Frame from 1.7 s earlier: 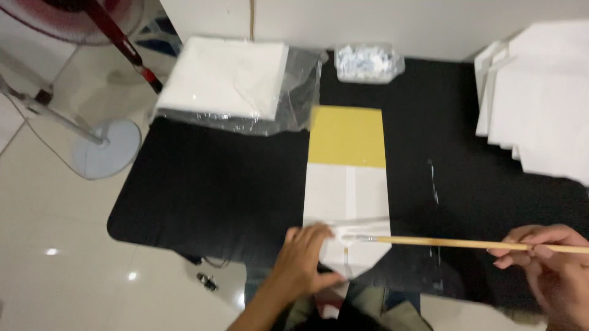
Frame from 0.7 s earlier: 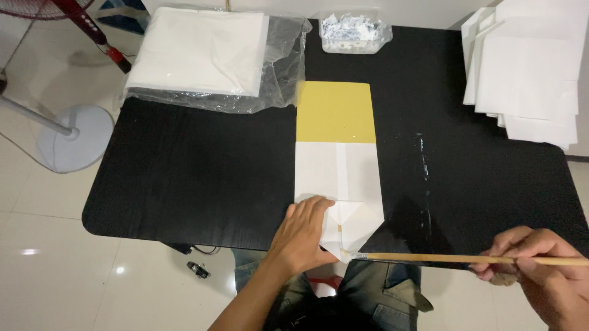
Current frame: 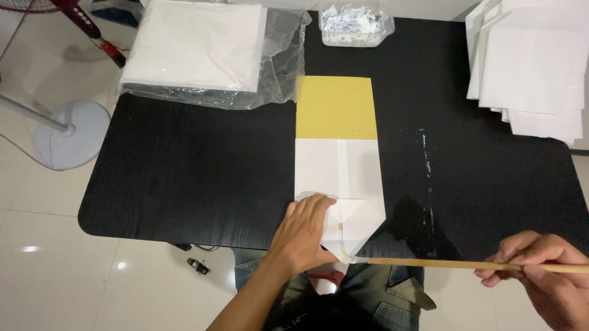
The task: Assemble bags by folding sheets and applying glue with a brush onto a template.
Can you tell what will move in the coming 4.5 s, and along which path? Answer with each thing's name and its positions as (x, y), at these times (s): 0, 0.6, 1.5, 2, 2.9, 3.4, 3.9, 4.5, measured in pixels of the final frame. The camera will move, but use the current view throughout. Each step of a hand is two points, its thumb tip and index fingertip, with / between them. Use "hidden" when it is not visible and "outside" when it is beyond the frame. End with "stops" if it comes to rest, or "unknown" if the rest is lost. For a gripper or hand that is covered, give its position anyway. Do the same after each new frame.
long wooden glue brush: (474, 265) (470, 242) (470, 252) (472, 257) (471, 259) (478, 286) (481, 202) outside
left hand: (342, 258)/(334, 202) (342, 255)/(332, 201) (341, 257)/(333, 201) (339, 254)/(333, 202) (341, 252)/(354, 216) (343, 254)/(353, 228) (339, 252)/(352, 216) (337, 248)/(343, 212)
right hand: (527, 263)/(517, 266) (541, 241)/(519, 245) (506, 236)/(485, 251) (564, 248)/(538, 260) (565, 270)/(530, 276) (529, 286)/(493, 298) (574, 224)/(561, 217) outside

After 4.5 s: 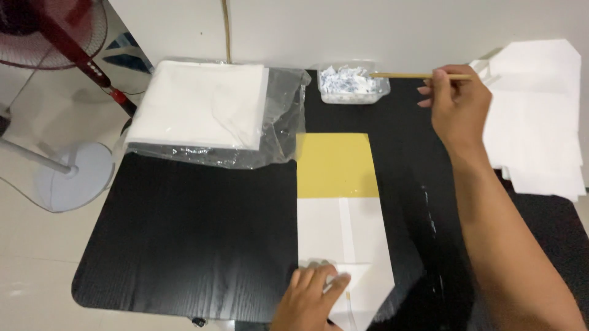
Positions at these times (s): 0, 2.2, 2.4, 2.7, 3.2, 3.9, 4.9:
long wooden glue brush: (419, 76) (396, 44) (424, 53) (409, 71) (384, 74) (377, 91) (474, 285)
folded white paper bag: (344, 257) hidden (342, 245) (342, 249) (343, 250) (343, 248) (344, 262)
right hand: (439, 72)/(434, 76) (423, 23)/(418, 35) (466, 29)/(453, 45) (438, 59)/(430, 66) (402, 75)/(397, 77) (385, 108)/(378, 104) (564, 300)/(561, 305)

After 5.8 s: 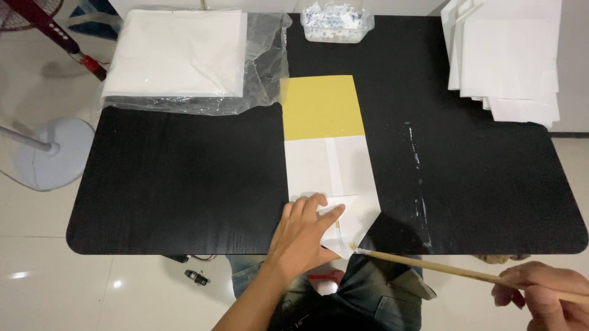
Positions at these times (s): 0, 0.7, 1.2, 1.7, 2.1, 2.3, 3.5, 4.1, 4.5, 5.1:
long wooden glue brush: (469, 273) (467, 284) (474, 264) (469, 274) (464, 276) (471, 271) (461, 261) (462, 258) (452, 261) (458, 231)
right hand: (536, 283)/(509, 280) (539, 287)/(506, 298) (547, 274)/(520, 267) (536, 282)/(506, 283) (548, 302)/(526, 299) (535, 280)/(501, 295) (543, 278)/(526, 276) (539, 248)/(509, 271) (540, 253)/(526, 260) (514, 232)/(493, 229)

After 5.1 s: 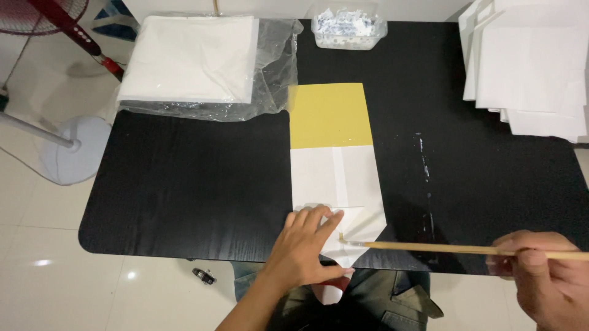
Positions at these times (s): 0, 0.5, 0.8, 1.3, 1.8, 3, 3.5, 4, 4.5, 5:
long wooden glue brush: (467, 249) (468, 262) (471, 263) (475, 252) (456, 189) (394, 35) stops
folded white paper bag: (337, 202) (337, 202) (337, 202) (336, 199) (335, 199) (331, 205) (327, 214) (327, 209) (327, 241) (325, 263)
yellow folding card template: (329, 117) (329, 117) (329, 117) (329, 117) (329, 117) (329, 117) (329, 117) (331, 130) (330, 183) (329, 201)
left hand: (348, 269)/(340, 216) (350, 267)/(339, 215) (351, 270)/(340, 214) (353, 250)/(339, 205) (350, 235)/(337, 198) (339, 257)/(330, 240) (351, 256)/(333, 217) (364, 250)/(339, 209) (338, 265)/(331, 253) (312, 260)/(324, 280)
right hand: (528, 253)/(506, 248) (518, 259)/(493, 256) (528, 253)/(502, 259) (549, 255)/(556, 267) (558, 176)/(542, 183) (390, 171)/(384, 162) (359, 261)/(349, 224) (336, 102)/(352, 91) (355, 180)/(367, 195) (329, 188)/(343, 136)

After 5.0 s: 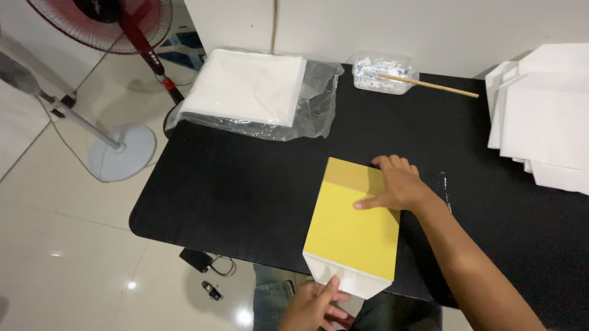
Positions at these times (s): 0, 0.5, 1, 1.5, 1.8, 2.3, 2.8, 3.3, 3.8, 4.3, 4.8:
folded white paper bag: (346, 279) (319, 282) (328, 286) (327, 273) (311, 264) (273, 248) (423, 218) (581, 94) (559, 116) stops
yellow folding card template: (355, 221) (376, 237) (393, 239) (410, 224) (390, 206) (363, 197) (347, 192) (358, 195) (347, 200) (363, 201) (384, 224)
left hand: (335, 272)/(343, 296) (317, 287)/(320, 290) (320, 287)/(315, 304) (294, 277)/(290, 290) (269, 265)/(282, 277) (218, 252)/(230, 259) (342, 220)/(341, 194) (330, 211)/(342, 203) (337, 228)/(322, 194) (352, 231)/(322, 199) (356, 202)/(335, 164)
right hand: (356, 209)/(372, 164) (420, 194)/(439, 214) (448, 201)/(460, 224) (461, 182)/(469, 203) (436, 164)/(451, 183) (387, 157)/(392, 138) (470, 215)/(464, 209) outside (565, 119)/outside (403, 236)/(416, 211) (427, 215)/(447, 189)

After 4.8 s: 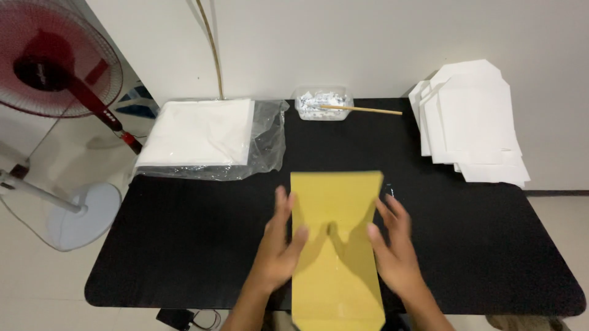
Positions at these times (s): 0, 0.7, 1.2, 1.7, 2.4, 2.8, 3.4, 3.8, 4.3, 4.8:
yellow folding card template: (336, 246) (323, 221) (323, 221) (323, 221) (323, 221) (323, 221) (355, 317) (342, 245) (337, 211) (328, 220)
flat white paper sheet: hidden hidden (197, 136) (199, 136) (236, 139) (285, 141) (327, 225) (241, 296) (246, 279) (305, 272)
left hand: (305, 230)/(284, 197) (262, 218)/(278, 192) (183, 181)/(184, 161) (197, 175)/(188, 164) (201, 176)/(188, 165) (221, 180)/(210, 167) (290, 261)/(290, 232) (210, 318)/(201, 286) outside/(254, 286) (275, 288)/(264, 259)
right hand: (371, 231)/(387, 203) (299, 163)/(296, 155) (235, 151)/(256, 143) (243, 147)/(258, 147) (290, 146)/(294, 157) (345, 137)/(351, 153) (355, 316)/(355, 281) outside/(349, 296) (363, 276)/(361, 259) (334, 293)/(333, 271)

